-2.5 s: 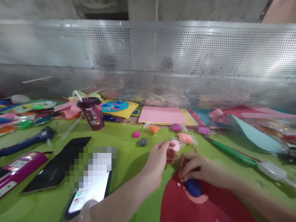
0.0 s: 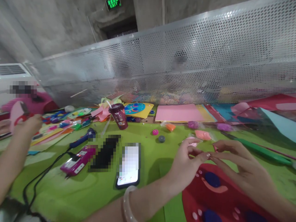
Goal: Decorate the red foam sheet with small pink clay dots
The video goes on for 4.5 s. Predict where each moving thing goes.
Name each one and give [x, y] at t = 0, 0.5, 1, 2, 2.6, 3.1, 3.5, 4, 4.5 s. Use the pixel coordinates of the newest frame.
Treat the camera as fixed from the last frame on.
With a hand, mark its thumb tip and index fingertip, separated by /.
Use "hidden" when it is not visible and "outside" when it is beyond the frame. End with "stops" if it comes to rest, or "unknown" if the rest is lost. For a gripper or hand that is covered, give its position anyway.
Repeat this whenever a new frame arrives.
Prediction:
left hand: [210, 154]/[201, 141] [213, 153]/[201, 145] [212, 153]/[203, 148] [213, 156]/[204, 151] [203, 150]/[198, 148] [198, 145]/[194, 146] [196, 145]/[194, 146] [193, 140]/[191, 140] [128, 152]/[130, 146]
right hand: [216, 159]/[210, 156] [213, 159]/[210, 158] [214, 157]/[209, 157] [212, 156]/[208, 157] [211, 160]/[208, 160] [201, 173]/[198, 176] [198, 171]/[193, 177] [206, 176]/[194, 176] [212, 173]/[198, 171]

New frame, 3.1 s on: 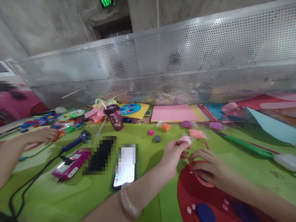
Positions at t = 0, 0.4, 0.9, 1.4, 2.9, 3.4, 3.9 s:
left hand: [191, 143]/[188, 144] [190, 143]/[187, 144] [187, 138]/[185, 138] [124, 152]/[126, 147] [212, 154]/[199, 142] [207, 155]/[194, 144] [207, 156]/[192, 142]
right hand: [194, 169]/[191, 172] [192, 168]/[187, 173] [199, 172]/[188, 173] [204, 168]/[192, 167] unknown

